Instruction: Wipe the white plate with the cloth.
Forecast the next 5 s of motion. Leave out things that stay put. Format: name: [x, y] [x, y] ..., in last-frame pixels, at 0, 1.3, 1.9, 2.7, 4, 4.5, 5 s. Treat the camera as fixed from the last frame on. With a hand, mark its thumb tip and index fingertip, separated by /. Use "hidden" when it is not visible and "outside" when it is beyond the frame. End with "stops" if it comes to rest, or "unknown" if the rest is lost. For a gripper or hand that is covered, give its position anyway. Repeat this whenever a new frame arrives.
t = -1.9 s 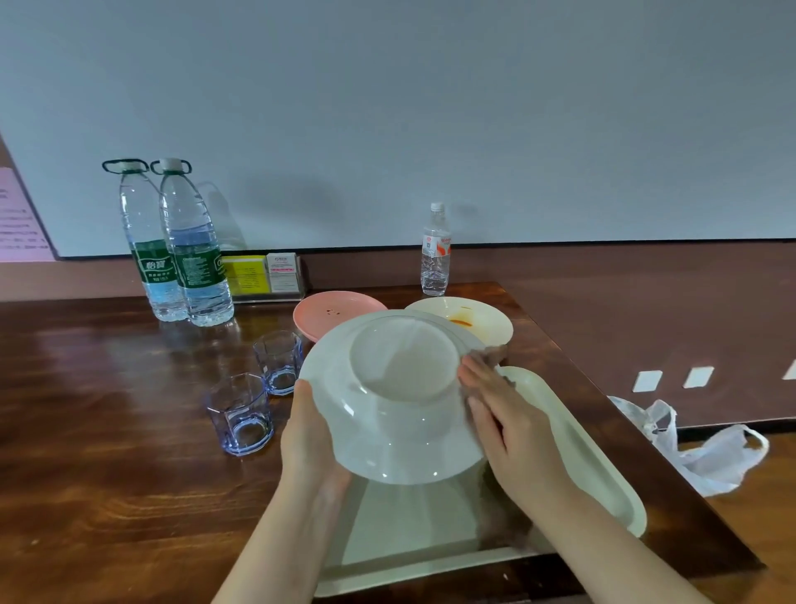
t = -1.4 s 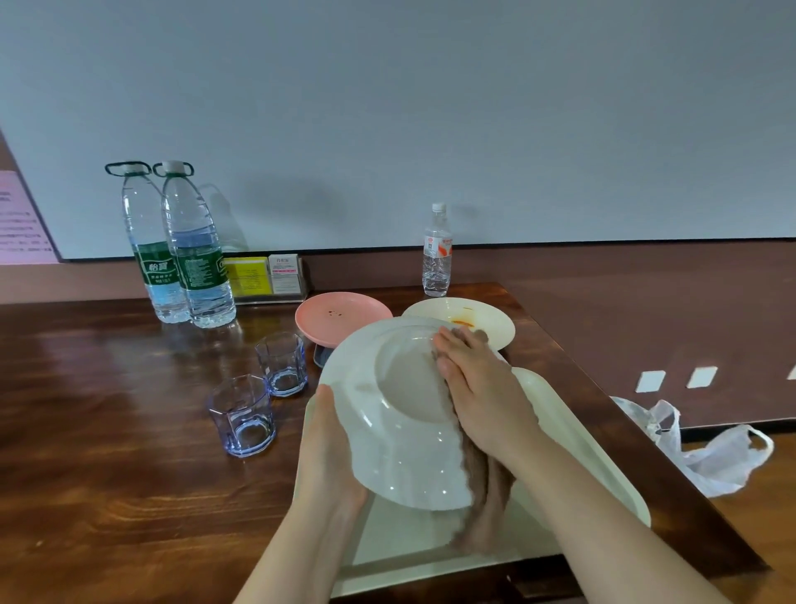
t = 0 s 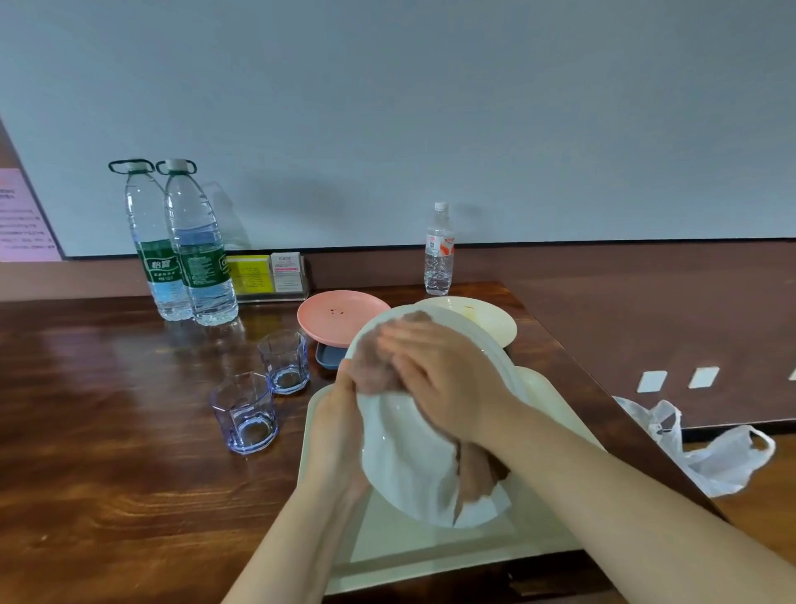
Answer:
large white plate: [429, 417] [424, 396] [450, 450] [394, 351] [403, 385] [453, 428] [431, 404]
brown cloth: [429, 405] [396, 478] [450, 369] [453, 388] [458, 463] [474, 399] [460, 391]
left hand: [354, 362]/[389, 371] [324, 363]/[360, 363] [383, 373]/[394, 389] [343, 342]/[350, 341] [348, 403]/[365, 385] [383, 426]/[404, 405] [369, 419]/[386, 389]
right hand: [394, 353]/[373, 343] [350, 393]/[320, 350] [380, 304]/[406, 337] [460, 367]/[444, 360] [429, 467]/[442, 441] [433, 341]/[436, 302] [438, 326]/[445, 291]

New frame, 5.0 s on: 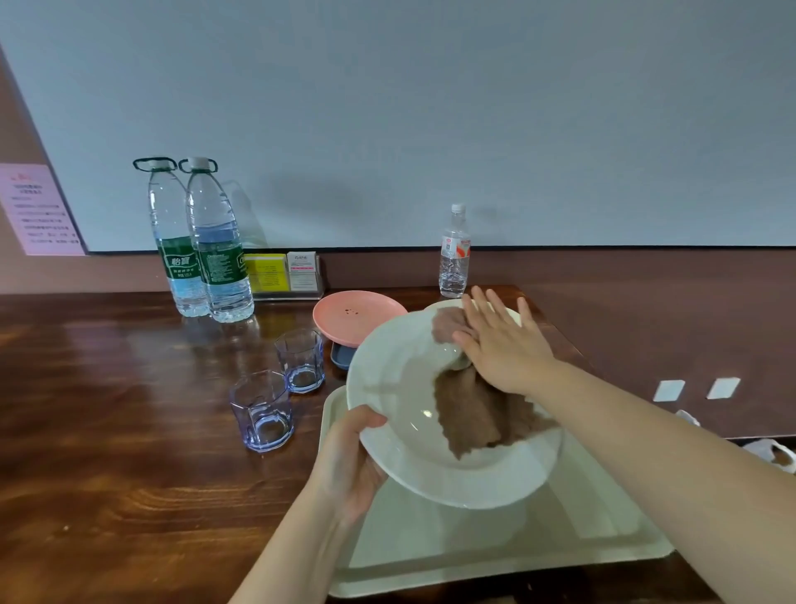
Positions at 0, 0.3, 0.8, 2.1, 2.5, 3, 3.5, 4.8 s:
large white plate: [450, 408] [421, 377] [461, 397] [519, 423] [518, 430] [531, 448] [540, 463] [540, 463]
white plate with sauce stains: [463, 309] [463, 309] [463, 309] [463, 309] [463, 309] [463, 309] [463, 309] [502, 265]
brown cloth: [479, 396] [446, 448] [439, 453] [593, 477] [611, 453] [560, 431] [536, 392] [561, 375]
left hand: [389, 422]/[407, 391] [377, 385]/[394, 369] [398, 381]/[431, 378] [479, 395]/[492, 401] [516, 435]/[491, 432] [504, 465]/[493, 456] [453, 350]/[456, 343] [465, 348]/[458, 337]
right hand: [458, 329]/[465, 294] [448, 389]/[472, 356] [392, 376]/[398, 335] [597, 426]/[588, 446] [621, 372]/[593, 384] [578, 372]/[552, 382] [568, 345]/[550, 355] [596, 334]/[569, 331]

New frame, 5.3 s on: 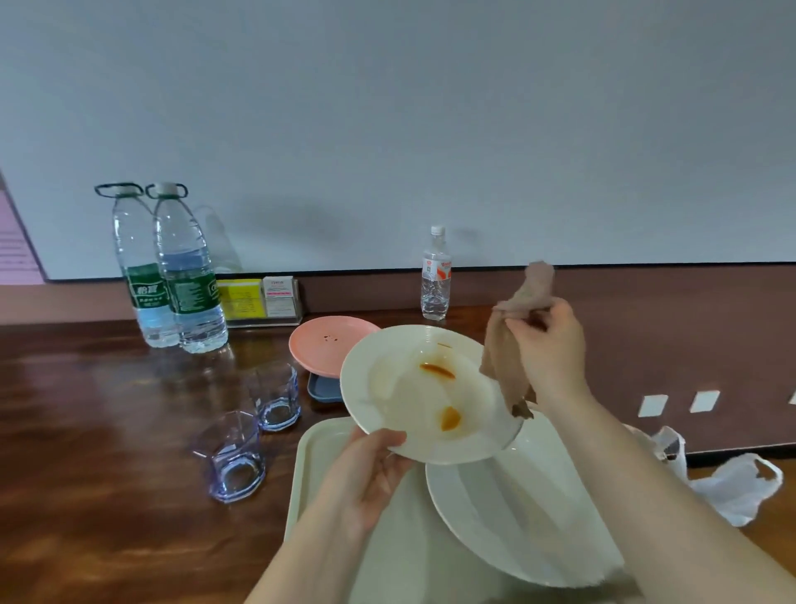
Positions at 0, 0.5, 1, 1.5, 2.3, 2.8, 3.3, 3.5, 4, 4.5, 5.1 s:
white plate with sauce stains: [432, 394] [432, 417] [444, 423] [440, 415] [443, 407] [430, 409] [416, 400] [443, 413] [391, 397] [403, 400] [451, 418]
brown cloth: [510, 339] [439, 392] [444, 399] [429, 395] [430, 386] [410, 436] [408, 436] [418, 402] [451, 424] [411, 446] [402, 378]
left hand: [409, 441]/[409, 408] [405, 473]/[409, 438] [417, 483]/[420, 437] [410, 479]/[412, 434] [406, 476]/[414, 426] [393, 474]/[404, 430] [387, 466]/[395, 434] [405, 481]/[416, 442] [369, 462]/[368, 418] [374, 467]/[389, 426] [385, 484]/[398, 445]
right hand: [511, 313]/[522, 302] [446, 332]/[450, 309] [430, 383]/[457, 341] [415, 387]/[420, 352] [404, 385]/[406, 346] [379, 408]/[355, 387] [386, 424]/[368, 395] [383, 381]/[392, 335] [431, 406]/[427, 400] [370, 441]/[339, 411] [353, 389]/[329, 334]

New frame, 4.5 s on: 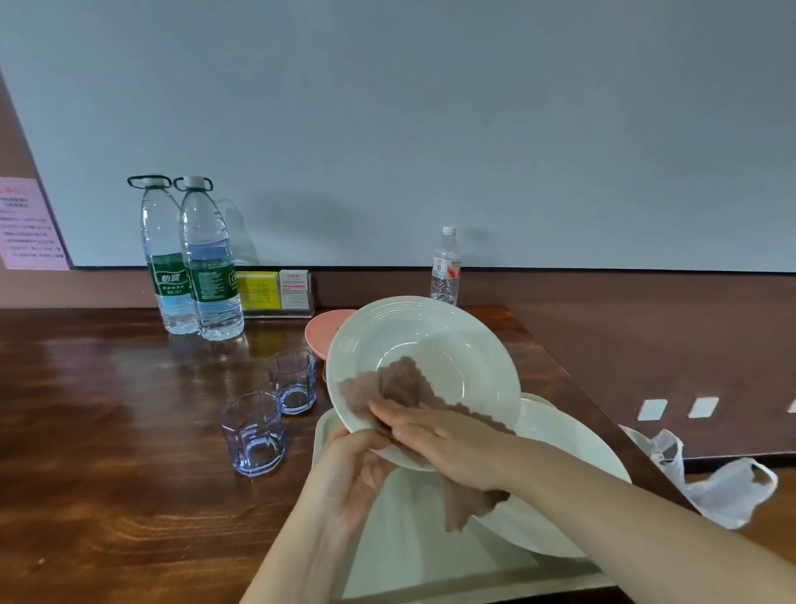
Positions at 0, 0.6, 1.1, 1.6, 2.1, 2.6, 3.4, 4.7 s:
white plate with sauce stains: [423, 381] [468, 398] [488, 437] [459, 437] [448, 428] [428, 433] [378, 393] [394, 377]
brown cloth: [429, 423] [422, 361] [449, 398] [462, 389] [458, 380] [443, 377] [428, 407] [423, 419]
left hand: [394, 442]/[409, 403] [405, 455]/[419, 420] [417, 490]/[439, 442] [399, 491]/[419, 445] [390, 486]/[407, 437] [379, 507]/[392, 443] [358, 445]/[348, 399] [396, 439]/[377, 393]
right hand: [392, 417]/[362, 391] [378, 368]/[354, 320] [374, 332]/[400, 345] [434, 308]/[446, 321] [428, 310]/[437, 320] [419, 346]/[416, 345] [446, 393]/[438, 390] [439, 408]/[438, 401]

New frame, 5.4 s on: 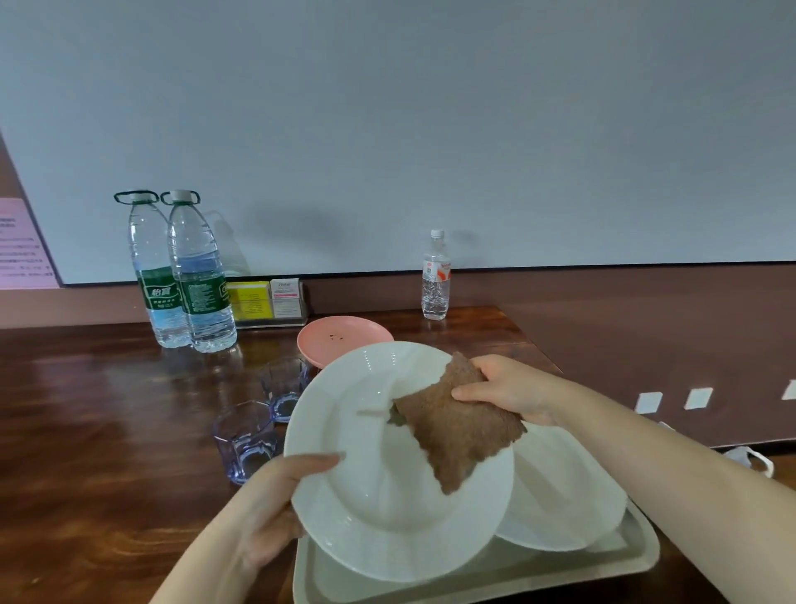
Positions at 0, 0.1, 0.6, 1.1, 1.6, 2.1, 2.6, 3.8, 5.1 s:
white plate with sauce stains: [399, 461] [407, 457] [404, 470] [398, 460] [367, 421] [389, 394] [392, 425] [390, 386] [420, 400]
brown cloth: [454, 426] [450, 415] [440, 414] [430, 417] [419, 436] [446, 430] [448, 436] [456, 440] [411, 386]
left hand: [347, 468]/[364, 459] [358, 486]/[368, 467] [354, 497]/[365, 465] [358, 497]/[365, 457] [350, 462]/[341, 426] [297, 404]/[344, 404] [354, 440]/[369, 430] [306, 361]/[374, 382] [376, 428]/[395, 408]
right hand: [445, 391]/[443, 391] [422, 370]/[438, 372] [410, 367]/[441, 384] [410, 365]/[437, 376] [429, 390]/[432, 408] [448, 390]/[447, 398] [455, 394]/[456, 401] [460, 375]/[472, 400] [364, 366]/[377, 316]

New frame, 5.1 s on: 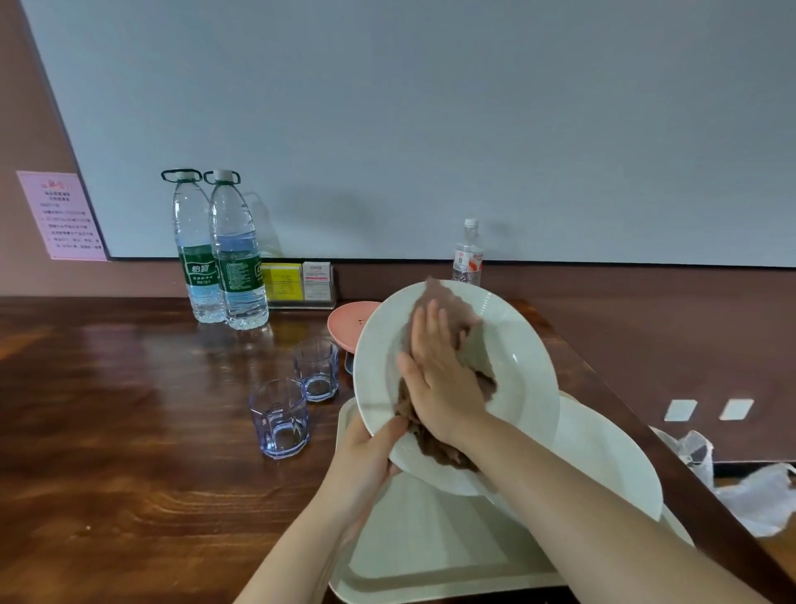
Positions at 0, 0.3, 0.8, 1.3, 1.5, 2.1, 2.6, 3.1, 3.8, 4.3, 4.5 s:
white plate with sauce stains: [456, 387] [465, 413] [419, 374] [435, 355] [422, 405] [426, 404] [451, 439] [457, 447] [419, 403] [440, 423] [439, 428]
brown cloth: [445, 374] [442, 355] [487, 389] [493, 375] [465, 397] [439, 425] [474, 374] [426, 388] [428, 437] [367, 360] [377, 349]
left hand: [409, 412]/[432, 394] [410, 416]/[422, 403] [373, 400]/[384, 383] [333, 348]/[384, 361] [356, 368]/[426, 378] [369, 383]/[442, 384] [380, 391]/[427, 395] [396, 393]/[435, 396] [347, 370]/[429, 378] [352, 361]/[414, 346] [402, 369]/[440, 373]
right hand: [400, 350]/[413, 301] [403, 316]/[395, 275] [467, 352]/[467, 359] [488, 352]/[476, 339] [469, 403]/[455, 380] [396, 459]/[409, 397] [462, 325]/[438, 350] [392, 334]/[387, 354] [402, 416]/[440, 366] [344, 354]/[374, 311] [349, 334]/[376, 307]

